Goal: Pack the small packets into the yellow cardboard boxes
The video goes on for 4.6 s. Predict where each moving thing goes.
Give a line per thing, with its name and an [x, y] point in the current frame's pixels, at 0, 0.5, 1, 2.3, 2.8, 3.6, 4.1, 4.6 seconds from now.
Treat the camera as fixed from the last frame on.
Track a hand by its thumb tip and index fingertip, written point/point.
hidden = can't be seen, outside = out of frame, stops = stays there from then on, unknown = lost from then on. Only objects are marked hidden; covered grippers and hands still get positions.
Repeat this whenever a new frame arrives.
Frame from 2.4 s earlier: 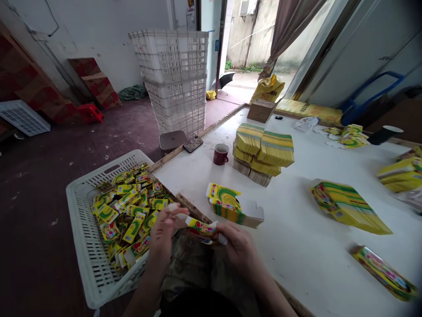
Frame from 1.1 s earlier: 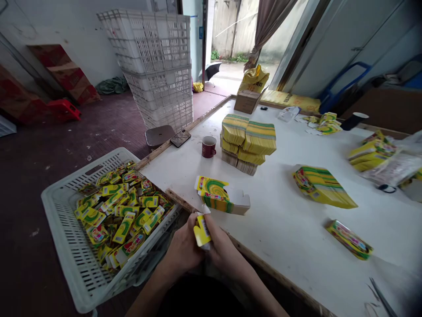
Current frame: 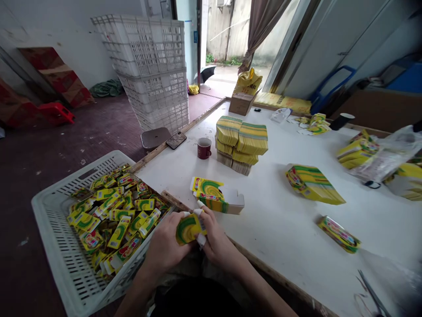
yellow cardboard box: [208, 189] [211, 188] [170, 219] [197, 235] [197, 231] hidden hidden hidden
yellow cardboard box: hidden hidden [210, 189] [210, 189] [210, 189] [210, 188] [179, 221] [186, 220]
left hand: [191, 235]/[187, 216] [169, 222]/[159, 207] [160, 217]/[180, 211] [202, 243]/[199, 213] [196, 242]/[192, 215] [179, 218]/[168, 205] [171, 214]/[184, 204] [171, 223]/[186, 212]
right hand: [201, 233]/[198, 211] [228, 200]/[222, 186] [181, 251]/[187, 222] [202, 237]/[196, 212] [208, 242]/[203, 230] [228, 203]/[223, 187] [196, 242]/[200, 223] [190, 241]/[193, 224]

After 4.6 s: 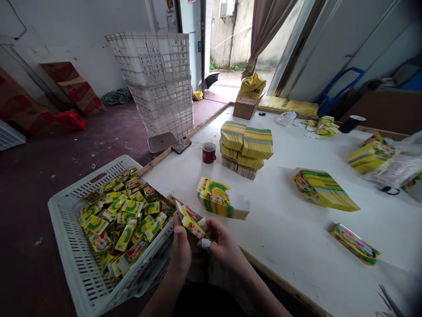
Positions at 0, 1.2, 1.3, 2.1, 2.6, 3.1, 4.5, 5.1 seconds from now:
yellow cardboard box: [193, 224] [204, 236] [199, 240] [164, 207] hidden hidden hidden hidden
yellow cardboard box: [215, 191] [215, 191] [215, 191] [217, 189] [212, 194] [191, 219] [209, 230] [205, 228]
left hand: [178, 226]/[192, 216] [208, 250]/[209, 226] [207, 246]/[201, 219] [180, 218]/[160, 203] [190, 228]/[181, 206] unknown
right hand: [196, 245]/[199, 227] [200, 249]/[199, 217] [206, 248]/[195, 223] [219, 216]/[224, 196] [223, 212]/[225, 194] [199, 239]/[199, 226] [216, 234]/[216, 207] [214, 237]/[213, 210]

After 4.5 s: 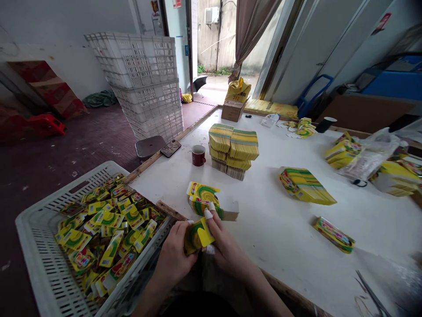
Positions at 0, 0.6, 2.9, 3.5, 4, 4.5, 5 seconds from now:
yellow cardboard box: [204, 195] [204, 195] [179, 234] [182, 230] [179, 229] [186, 239] [199, 246]
left hand: [193, 246]/[192, 225] [196, 243]/[189, 221] [174, 235]/[186, 220] [177, 232]/[191, 225] [174, 232]/[179, 216] [197, 269]/[189, 217] [207, 259]/[201, 225]
right hand: [206, 240]/[204, 211] [204, 244]/[202, 215] [200, 239]/[201, 225] [193, 236]/[201, 236] [186, 248]/[189, 231] [200, 245]/[191, 245] [200, 229]/[193, 221]

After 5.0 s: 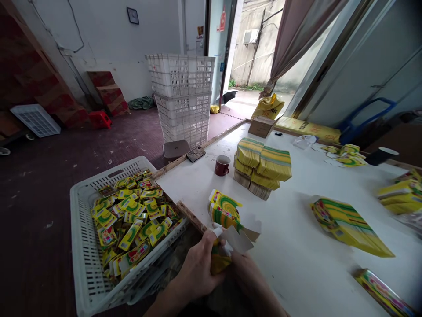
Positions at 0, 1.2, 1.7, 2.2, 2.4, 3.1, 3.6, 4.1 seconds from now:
yellow cardboard box: [220, 254] [219, 243] [191, 224] [153, 210] stops
yellow cardboard box: [225, 205] [225, 205] [225, 205] [226, 208] [198, 232] [209, 244] [220, 252] [217, 251]
left hand: [223, 272]/[222, 235] [220, 253]/[214, 230] [195, 233]/[182, 216] [209, 244]/[200, 220] [190, 228]/[204, 222] [185, 231]/[198, 214] [222, 268]/[217, 232] [217, 263]/[216, 228]
right hand: [222, 238]/[214, 228] [225, 244]/[230, 220] [229, 233]/[230, 215] [237, 225]/[238, 209] [211, 253]/[216, 229] [231, 248]/[219, 248] [232, 240]/[222, 228] [220, 251]/[213, 230]

